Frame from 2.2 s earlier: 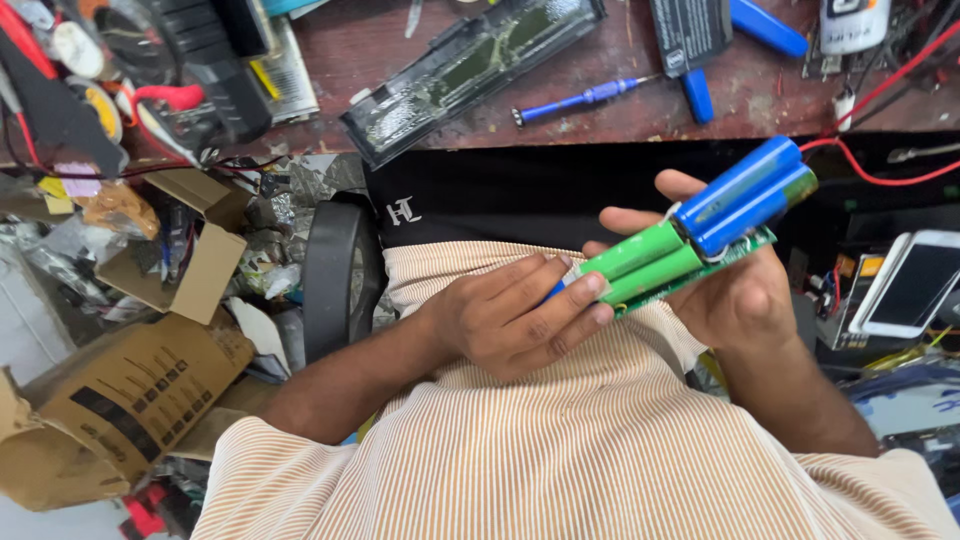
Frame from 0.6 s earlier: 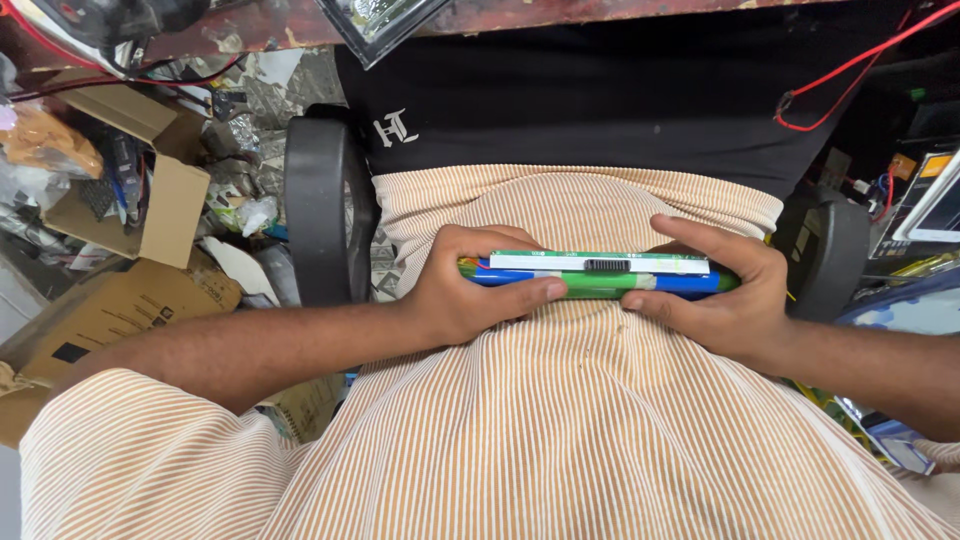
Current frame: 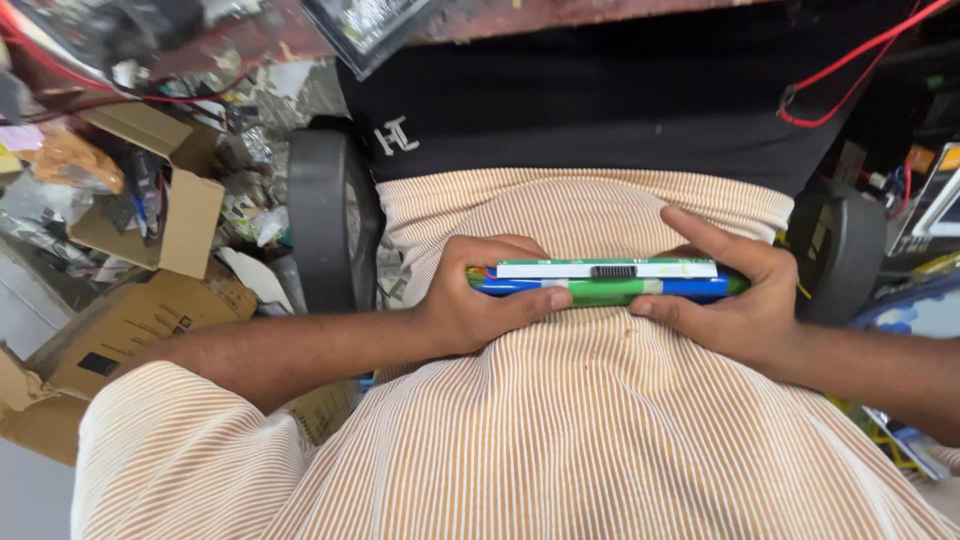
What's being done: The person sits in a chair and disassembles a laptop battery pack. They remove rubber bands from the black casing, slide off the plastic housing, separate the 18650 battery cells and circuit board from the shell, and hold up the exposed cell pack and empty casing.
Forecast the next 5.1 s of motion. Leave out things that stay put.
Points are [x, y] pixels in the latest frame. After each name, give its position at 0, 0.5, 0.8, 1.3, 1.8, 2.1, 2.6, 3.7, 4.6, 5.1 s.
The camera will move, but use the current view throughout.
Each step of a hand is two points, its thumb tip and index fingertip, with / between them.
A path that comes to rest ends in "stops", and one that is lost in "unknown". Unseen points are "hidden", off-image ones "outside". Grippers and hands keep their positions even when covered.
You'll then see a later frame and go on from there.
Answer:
blue and green battery cell pack with circuit board: [605, 282] [586, 161] [527, 68] outside outside outside outside outside stops
black plastic battery casing tray: [375, 27] [375, 27] [375, 27] [375, 27] [375, 27] [375, 27] [375, 27] [375, 27] [375, 27] outside
left hand: [561, 303]/[557, 297] [431, 195]/[474, 133] [335, 174]/[404, 79] [383, 76]/outside [364, 42]/outside [368, 15]/outside [410, 33]/outside [401, 66]/[324, 38] [401, 64]/[333, 42] [402, 63]/[334, 47]
right hand: [644, 307]/[666, 208] [693, 148]/outside outside outside outside outside outside outside outside outside

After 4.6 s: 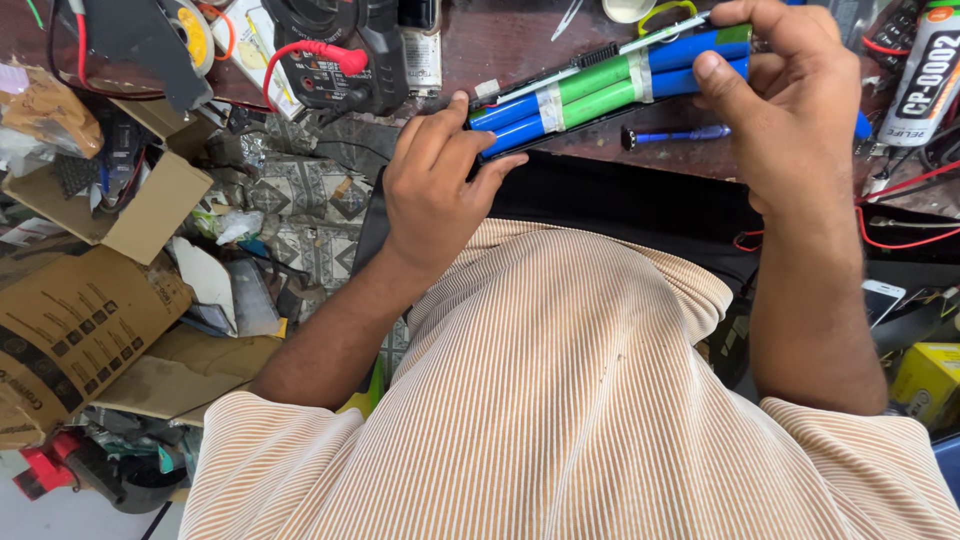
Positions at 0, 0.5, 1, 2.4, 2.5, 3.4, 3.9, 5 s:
blue and green battery cell pack with circuit board: [600, 87] [604, 87] [601, 91] [591, 100] [586, 100] [612, 105] [647, 169] [588, 230]
black plastic battery casing tray: [600, 90] [608, 93] [614, 96] [598, 112] [596, 113] [634, 117] [692, 175] [591, 227]
left hand: [520, 160]/[483, 135] [520, 159]/[482, 138] [517, 157]/[473, 94] [510, 156]/[481, 98] [502, 153]/[483, 96] [551, 167]/[581, 37] [610, 232]/[577, 160] [578, 228]/[588, 204]
right hand: [699, 63]/[719, 18] [716, 64]/[741, 26] [739, 53]/[747, 20] [722, 63]/[729, 44] [725, 92]/[732, 66] [720, 76]/[744, 37] [731, 152]/[768, 56] [602, 232]/[584, 187]

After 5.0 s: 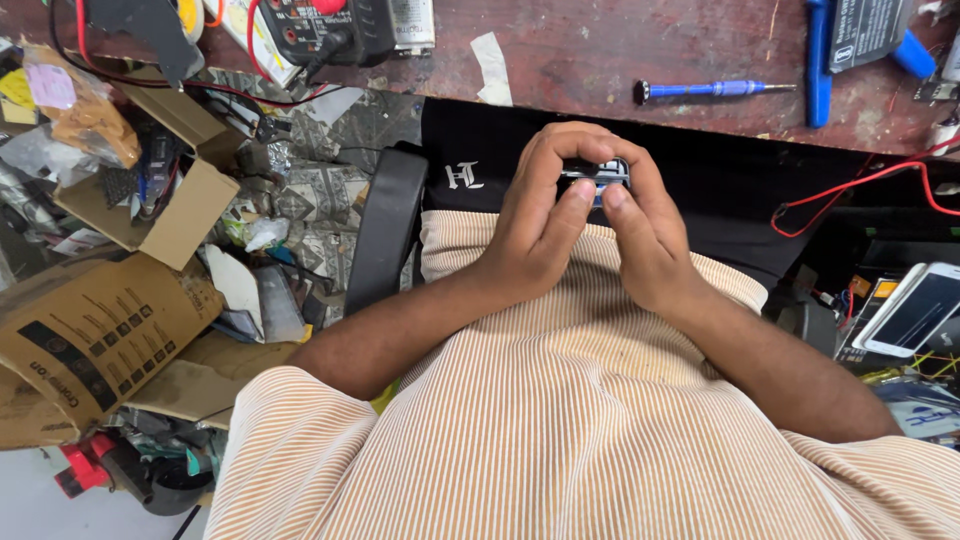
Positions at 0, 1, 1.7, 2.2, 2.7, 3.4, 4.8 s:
blue and green battery cell pack with circuit board: [597, 191] [602, 182] [597, 176] [564, 184] [546, 164] [560, 157] [594, 196]
black plastic battery casing tray: [594, 171] [606, 168] [600, 154] [581, 151] [555, 150] [564, 150] [569, 198]
left hand: [584, 185]/[595, 158] [605, 200]/[600, 121] [598, 167]/[594, 119] [576, 143]/[563, 136] [522, 108]/[528, 118] [451, 79]/[481, 98] [582, 207]/[545, 120]
right hand: [614, 194]/[594, 147] [620, 189]/[606, 146] [616, 173]/[601, 133] [559, 194]/[566, 166] [543, 191]/[553, 169] [610, 214]/[595, 168] [620, 276]/[646, 239]

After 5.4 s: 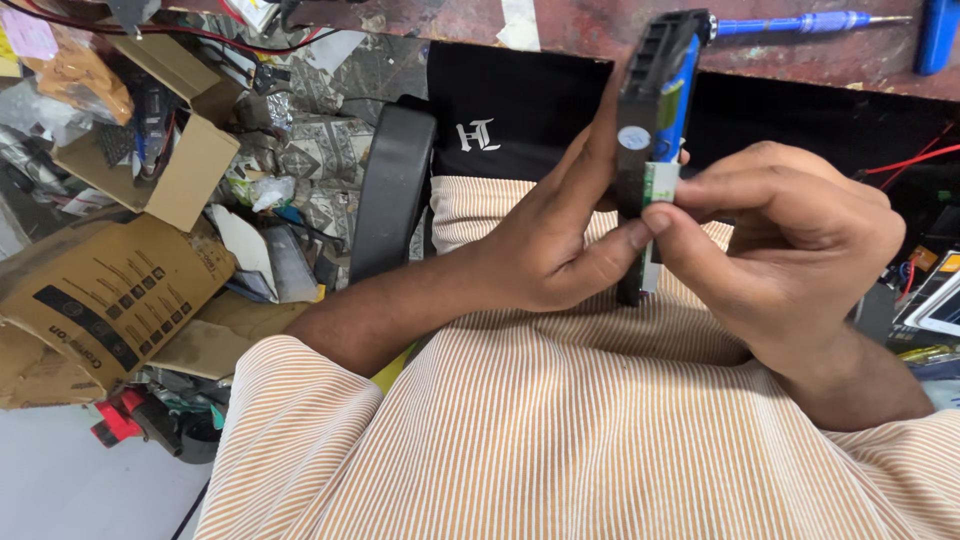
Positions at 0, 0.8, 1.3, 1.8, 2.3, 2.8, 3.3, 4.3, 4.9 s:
blue and green battery cell pack with circuit board: [666, 158] [659, 153] [646, 150] [635, 167] [634, 168] [643, 179] [646, 178] [661, 176] [665, 179]
black plastic battery casing tray: [638, 158] [627, 158] [613, 154] [599, 159] [599, 164] [608, 176] [611, 174] [631, 171] [638, 173]
left hand: [646, 225]/[609, 86] [636, 226]/[590, 83] [620, 236]/[562, 83] [624, 211]/[564, 77] [617, 218]/[567, 89] [637, 247]/[585, 103] [639, 247]/[582, 110] [632, 271]/[593, 115] [640, 266]/[592, 119]
right hand: [659, 201]/[686, 186] [647, 200]/[674, 191] [631, 189]/[656, 181] [651, 247]/[660, 215] [636, 279]/[644, 262] [636, 285]/[645, 274] [649, 277]/[656, 261] [657, 199]/[683, 181] [657, 213]/[685, 188]

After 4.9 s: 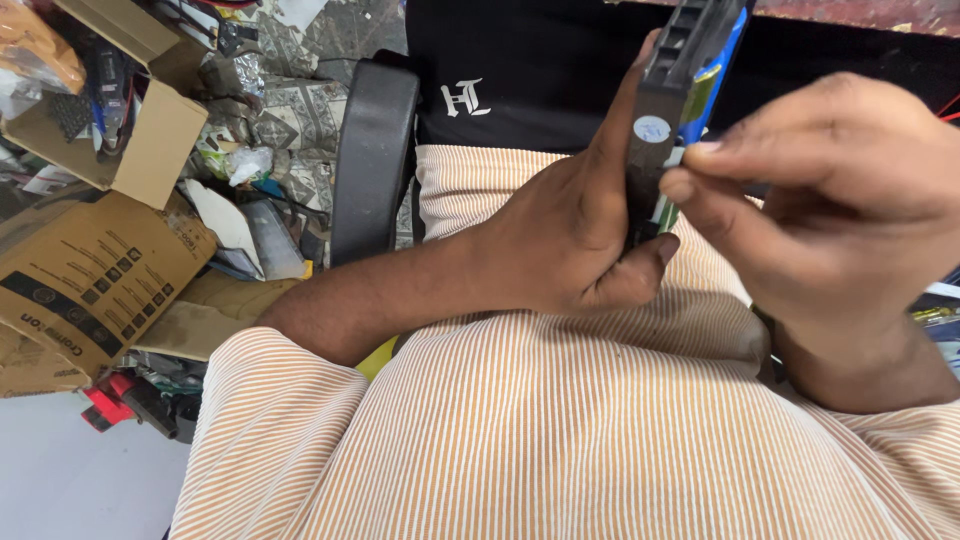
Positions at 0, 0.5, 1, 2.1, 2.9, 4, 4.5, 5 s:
blue and green battery cell pack with circuit board: [686, 143] [682, 146] [682, 158] [732, 131] [726, 149] [889, 189] [847, 182] [842, 187]
black plastic battery casing tray: [654, 135] [650, 142] [641, 142] [700, 111] [703, 107] [917, 160] [862, 160] [870, 167]
left hand: [650, 241]/[605, 70] [640, 240]/[609, 74] [639, 223]/[623, 48] [660, 181]/[687, 45] [684, 163]/[700, 79] [765, 180]/[805, 139] [705, 206]/[774, 146] [733, 198]/[782, 149]
right hand: [674, 182]/[709, 152] [670, 157]/[720, 132] [729, 143]/[792, 100] [698, 140]/[738, 59] [759, 143]/[766, 65] outside outside [948, 171]/outside

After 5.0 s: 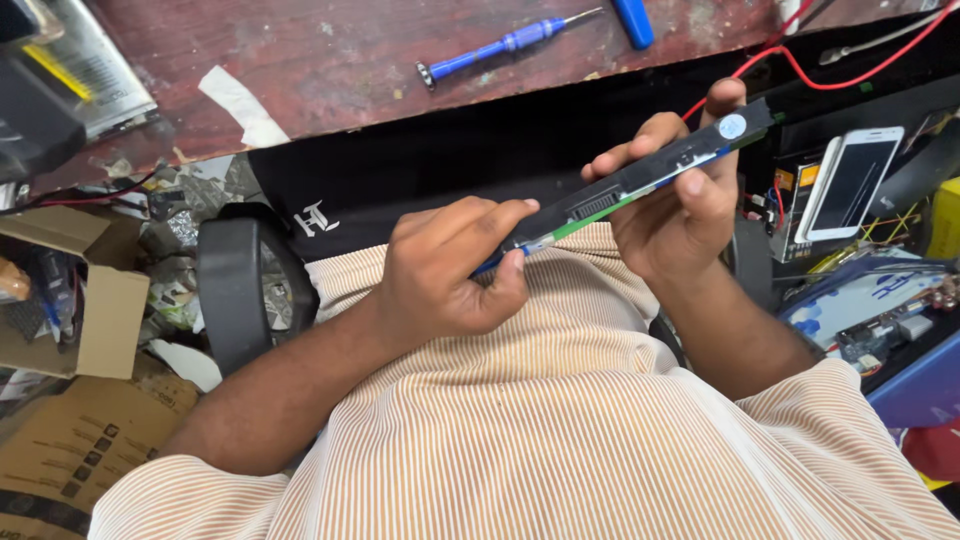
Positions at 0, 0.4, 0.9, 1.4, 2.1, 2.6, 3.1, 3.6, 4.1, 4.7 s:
blue and green battery cell pack with circuit board: [603, 213] [610, 218] [613, 219] [593, 201] [591, 201] [595, 199] [594, 214] [430, 106] [373, 55] [349, 70]
black plastic battery casing tray: [615, 191] [617, 199] [618, 197] [593, 172] [587, 176] [591, 172] [594, 184] [429, 101] [366, 50] [343, 65]
left hand: [513, 252]/[528, 203] [526, 258]/[531, 216] [522, 258]/[533, 214] [538, 240]/[527, 200] [534, 240]/[531, 211] [519, 226]/[525, 196] [536, 252]/[544, 208] [444, 181]/[446, 97] [407, 137]/[376, 34] [268, 115]/[342, 10]
right hand: [684, 173]/[716, 87] [682, 172]/[704, 121] [689, 170]/[711, 118] [633, 172]/[700, 95] [632, 172]/[696, 104] [629, 164]/[690, 98] [620, 169]/[689, 91] outside outside [666, 77]/[566, 84]

